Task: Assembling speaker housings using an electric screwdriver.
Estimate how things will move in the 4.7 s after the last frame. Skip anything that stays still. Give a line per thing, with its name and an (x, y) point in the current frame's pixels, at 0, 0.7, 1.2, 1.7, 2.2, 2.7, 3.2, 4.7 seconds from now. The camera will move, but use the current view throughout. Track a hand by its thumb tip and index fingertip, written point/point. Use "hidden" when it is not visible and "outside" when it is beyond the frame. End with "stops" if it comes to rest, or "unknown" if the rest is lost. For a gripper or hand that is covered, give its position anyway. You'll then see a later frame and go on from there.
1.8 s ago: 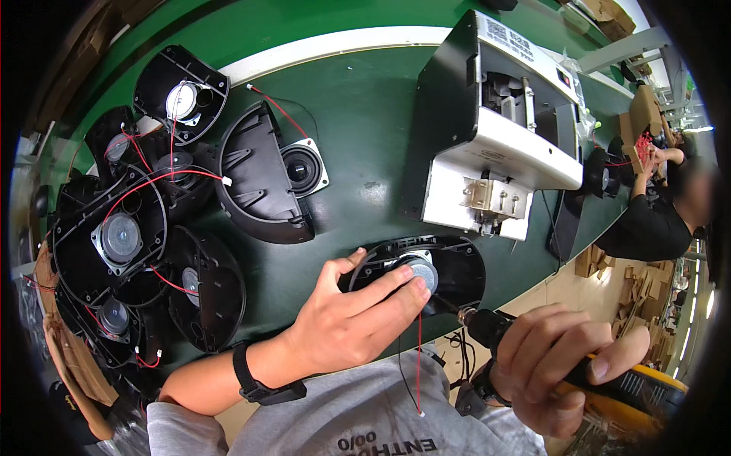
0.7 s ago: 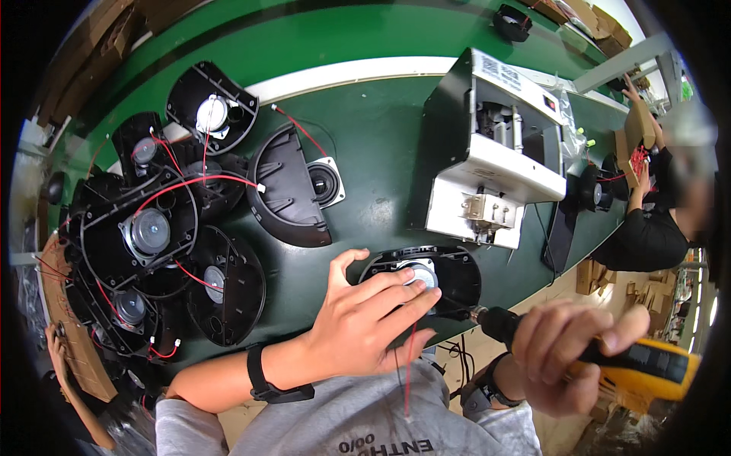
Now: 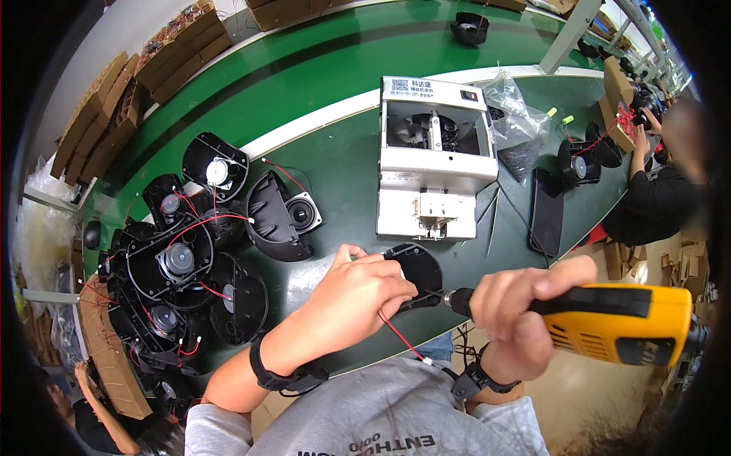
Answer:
yellow electric screwdriver: (577, 316) (573, 332) (535, 305) (463, 325) (446, 316) (421, 326) (492, 344) (543, 187)
black housing with speaker: (402, 276) (396, 272) (390, 283) (398, 286) (400, 285) (404, 285) (407, 284) (290, 70)
black plastic speaker housing: (272, 219) (272, 219) (272, 219) (272, 219) (272, 219) (272, 219) (272, 219) (302, 227)
speaker driver with red wire: (300, 213) (300, 213) (300, 213) (300, 213) (300, 213) (300, 213) (300, 213) (317, 195)
left hand: (398, 302)/(408, 293) (409, 302)/(405, 288) (399, 331)/(398, 293) (398, 320)/(404, 301) (400, 319)/(407, 299) (400, 325)/(407, 300) (404, 324)/(413, 299) (292, 184)/(288, 163)
right hand: (513, 321)/(550, 278) (542, 359)/(577, 300) (521, 337)/(559, 278) (508, 396)/(480, 370) (459, 389)/(475, 333) (416, 394)/(435, 355) (420, 354)/(456, 333) (319, 196)/(324, 169)

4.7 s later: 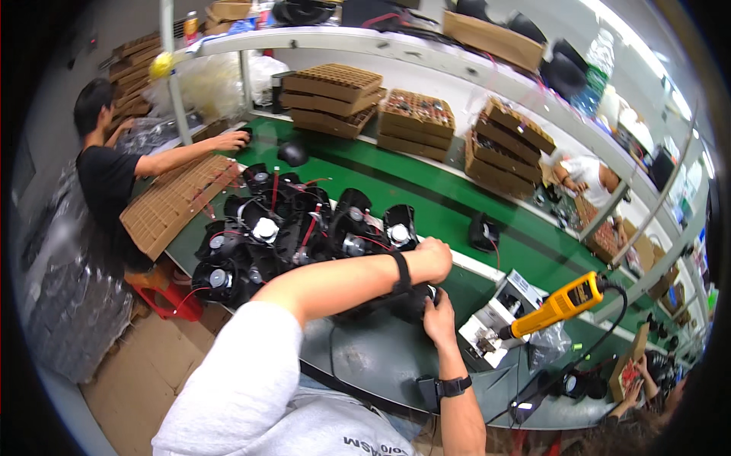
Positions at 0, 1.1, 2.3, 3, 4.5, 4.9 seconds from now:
yellow electric screwdriver: (556, 308) (556, 308) (556, 308) (556, 308) (580, 389) (573, 395)
black plastic speaker housing: (413, 301) (426, 354) (437, 355) (436, 357) (432, 365) (434, 364)
speaker driver with red wire: (433, 294) (434, 354) (440, 352) (439, 353) (434, 360) (435, 359)
left hand: (425, 277)/(430, 265) (405, 365)/(430, 331) (412, 374)/(443, 343) (410, 376)/(439, 348) (406, 385)/(426, 373) (408, 381)/(427, 372)
right hand: (429, 296)/(442, 286) (418, 364)/(432, 359) (425, 366)/(440, 357) (443, 364)/(455, 355) (554, 321)/(572, 300) (527, 324)/(548, 322)

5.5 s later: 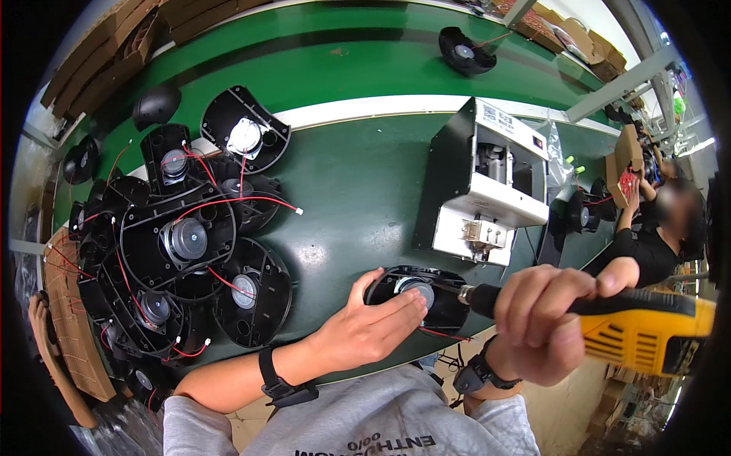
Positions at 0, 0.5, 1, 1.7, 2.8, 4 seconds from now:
yellow electric screwdriver: (600, 319) (548, 306) (536, 313) (645, 294) (587, 352) (557, 345)
left hand: (404, 328)/(417, 312) (404, 333)/(419, 315) (404, 335)/(417, 314) (400, 329)/(414, 312) (397, 327)/(414, 313) (395, 332)/(406, 325)
right hand: (569, 328)/(612, 270) (476, 289)/(516, 254) (429, 294)/(485, 268) (613, 265)/(646, 232) (524, 357)/(575, 312) (542, 366)/(579, 329)

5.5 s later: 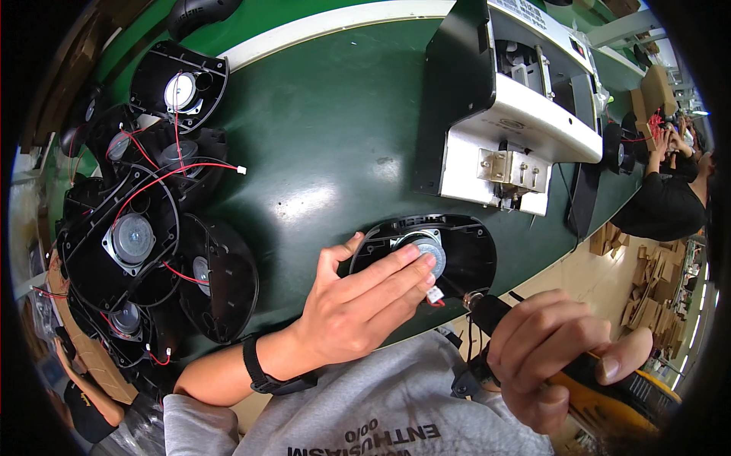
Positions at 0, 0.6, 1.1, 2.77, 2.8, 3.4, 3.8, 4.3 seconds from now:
yellow electric screwdriver: (577, 370) (577, 380) (557, 399) (586, 176) (586, 165) (677, 247) (686, 232) (686, 232)
black plastic speaker housing: (427, 258) (429, 259) (429, 260) outside stops
speaker driver with red wire: (424, 256) (426, 257) (426, 258) hidden hidden hidden hidden outside
black plastic speaker housing: (83, 114) (83, 114) (83, 114) (153, 57) (149, 51) (163, 19) (181, 41) (391, 308)
speaker driver with red wire: hidden hidden hidden hidden hidden hidden outside (392, 284)
left hand: (409, 302)/(417, 286) (411, 302)/(425, 282) (408, 302)/(428, 284) (162, 44)/(142, 28) (160, 57)/(138, 39) (146, 45)/(136, 25) (146, 320)/(74, 200) (409, 403)/(395, 345)
right hand: (529, 415)/(608, 356) (521, 411)/(601, 369) (467, 388)/(559, 379) (483, 220)/(494, 169) (485, 216)/(493, 163) (552, 272)/(578, 205) (551, 248)/(598, 223) (416, 270)/(417, 221)

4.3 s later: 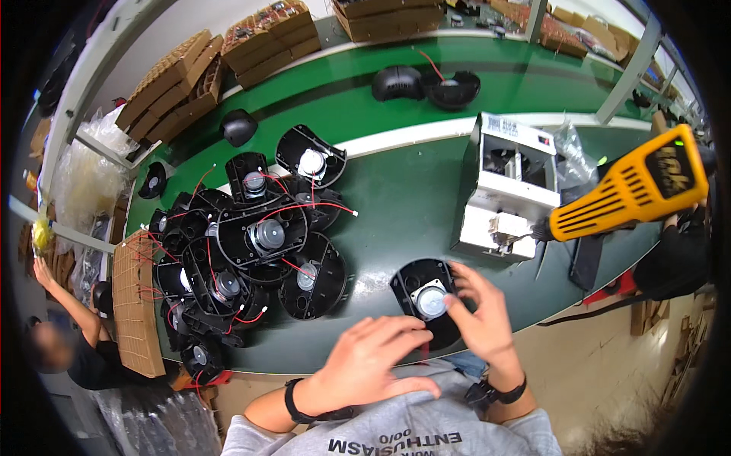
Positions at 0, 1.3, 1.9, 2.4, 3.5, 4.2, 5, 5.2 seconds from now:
yellow electric screwdriver: (623, 192) (623, 192) (623, 192) (623, 192) (615, 240) (608, 246) (537, 268) (589, 263)
black plastic speaker housing: (427, 301) (438, 279) (433, 281) (451, 289) (452, 289) (449, 287) (442, 282) (444, 284)
speaker driver with red wire: (431, 300) (453, 296) stops
left hand: (430, 392)/(427, 337) (433, 326)/(446, 273) (438, 327)/(451, 279) (432, 324)/(449, 303) (437, 327)/(450, 312) (438, 325)/(450, 310) (442, 326)/(456, 309) (439, 328)/(450, 304)
right hand: (448, 298)/(451, 266) (447, 306)/(460, 284) (446, 304)/(459, 282) (633, 203)/(633, 160) (568, 214)/(595, 202) (567, 231)/(595, 194) (506, 288)/(557, 204) (552, 298)/(593, 234)

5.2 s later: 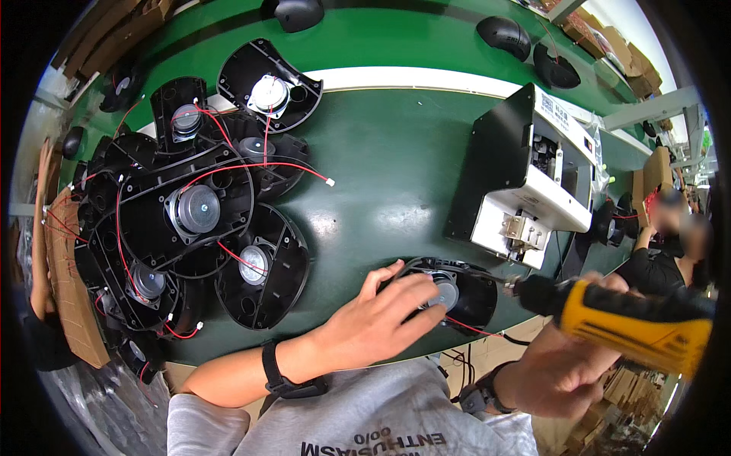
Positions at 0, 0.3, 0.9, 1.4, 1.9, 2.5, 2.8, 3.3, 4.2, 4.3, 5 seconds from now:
yellow electric screwdriver: (617, 319) (630, 225) (630, 225) (664, 232) (614, 361) (601, 374) (605, 350) (575, 331) (563, 338) (556, 333) (663, 331)
left hand: (417, 327)/(437, 307) (414, 324)/(431, 291) (410, 325)/(443, 299) (413, 324)/(436, 307) (433, 336)/(432, 310) (426, 316)/(437, 297) (426, 330)/(436, 310) (426, 330)/(438, 317) (423, 338)/(438, 318) (422, 337)/(436, 317) (413, 324)/(440, 310)
right hand: (587, 365)/(621, 282) (428, 299)/(453, 284) (440, 300)/(462, 285) (664, 232)/(658, 155) (626, 389)/(655, 341) (604, 421)/(640, 362) (607, 378)/(642, 325) (548, 351)/(576, 311) (516, 353)/(556, 313) (483, 363)/(534, 310) (651, 299)/(668, 276)

